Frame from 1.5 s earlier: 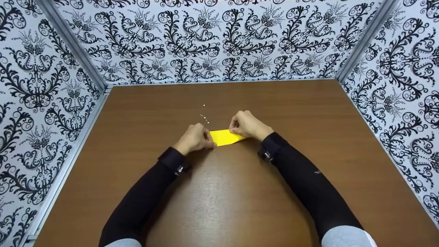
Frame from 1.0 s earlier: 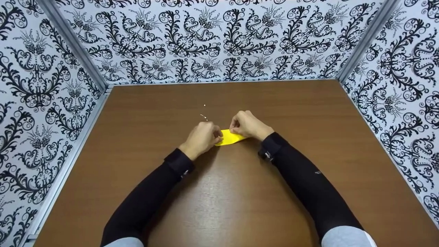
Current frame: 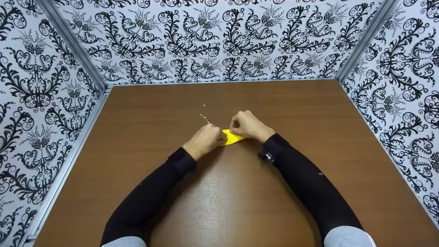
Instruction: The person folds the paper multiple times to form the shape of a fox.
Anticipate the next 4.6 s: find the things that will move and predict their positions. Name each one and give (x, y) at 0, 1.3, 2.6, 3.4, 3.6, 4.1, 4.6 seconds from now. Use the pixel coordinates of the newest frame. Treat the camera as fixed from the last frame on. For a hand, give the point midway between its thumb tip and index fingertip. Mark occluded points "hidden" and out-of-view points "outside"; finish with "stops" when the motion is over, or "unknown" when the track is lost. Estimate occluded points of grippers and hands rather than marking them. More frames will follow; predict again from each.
right hand: (232, 132) (234, 143) (251, 142) (255, 141) (255, 141) (257, 134) (259, 128)

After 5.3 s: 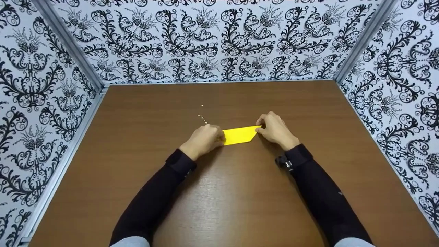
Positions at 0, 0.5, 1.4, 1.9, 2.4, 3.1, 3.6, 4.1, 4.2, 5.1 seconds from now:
yellow folded paper: (231, 137) (232, 136) (233, 136) (232, 136) (232, 135) (229, 128) (229, 122) (230, 115) (231, 116) (238, 119)
left hand: (226, 144) (227, 142) (226, 142) (227, 143) (227, 141) (225, 124) (224, 123) (226, 120) (227, 120) (232, 124)
right hand: (258, 129) (258, 129) (258, 128) (258, 128) (257, 124) (255, 118) (253, 114) (249, 110) (248, 111) (247, 115)

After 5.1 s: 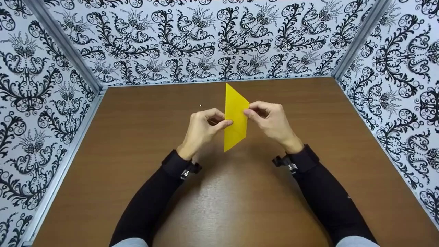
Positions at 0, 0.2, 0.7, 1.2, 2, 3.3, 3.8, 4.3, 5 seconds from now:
yellow folded paper: (236, 118) (235, 117) (235, 122) (236, 125) (237, 125) (231, 123) (230, 133) (229, 139) (232, 144)
left hand: (231, 123) (229, 121) (230, 123) (231, 125) (232, 126) (228, 123) (228, 129) (228, 134) (227, 136)
right hand: (245, 114) (241, 123) (240, 125) (243, 120) (248, 113) (251, 104) (249, 112) (250, 128) (254, 133)

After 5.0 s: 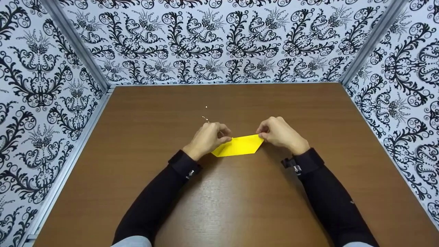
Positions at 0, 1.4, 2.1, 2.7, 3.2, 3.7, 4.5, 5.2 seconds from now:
left hand: (232, 139) (236, 152) stops
right hand: (260, 136) (265, 133) (265, 138) (264, 136) (263, 139) (255, 148) (247, 157) (247, 161)

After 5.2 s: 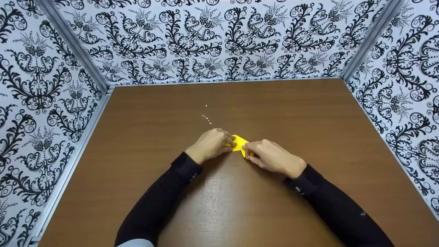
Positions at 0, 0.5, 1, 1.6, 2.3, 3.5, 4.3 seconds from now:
right hand: (248, 160) (248, 160) (248, 160) (248, 161) (247, 161) (245, 138) (243, 139)

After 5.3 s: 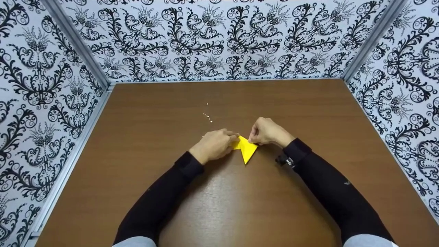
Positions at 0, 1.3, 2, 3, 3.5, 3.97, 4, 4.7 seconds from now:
yellow folded paper: (244, 145) (244, 145) (243, 146) (240, 143) (235, 143) stops
left hand: (238, 146) (237, 146) (238, 146) (235, 146) (215, 140) (213, 142) (212, 142) (214, 137)
right hand: (252, 143) (260, 149) (248, 144) stops

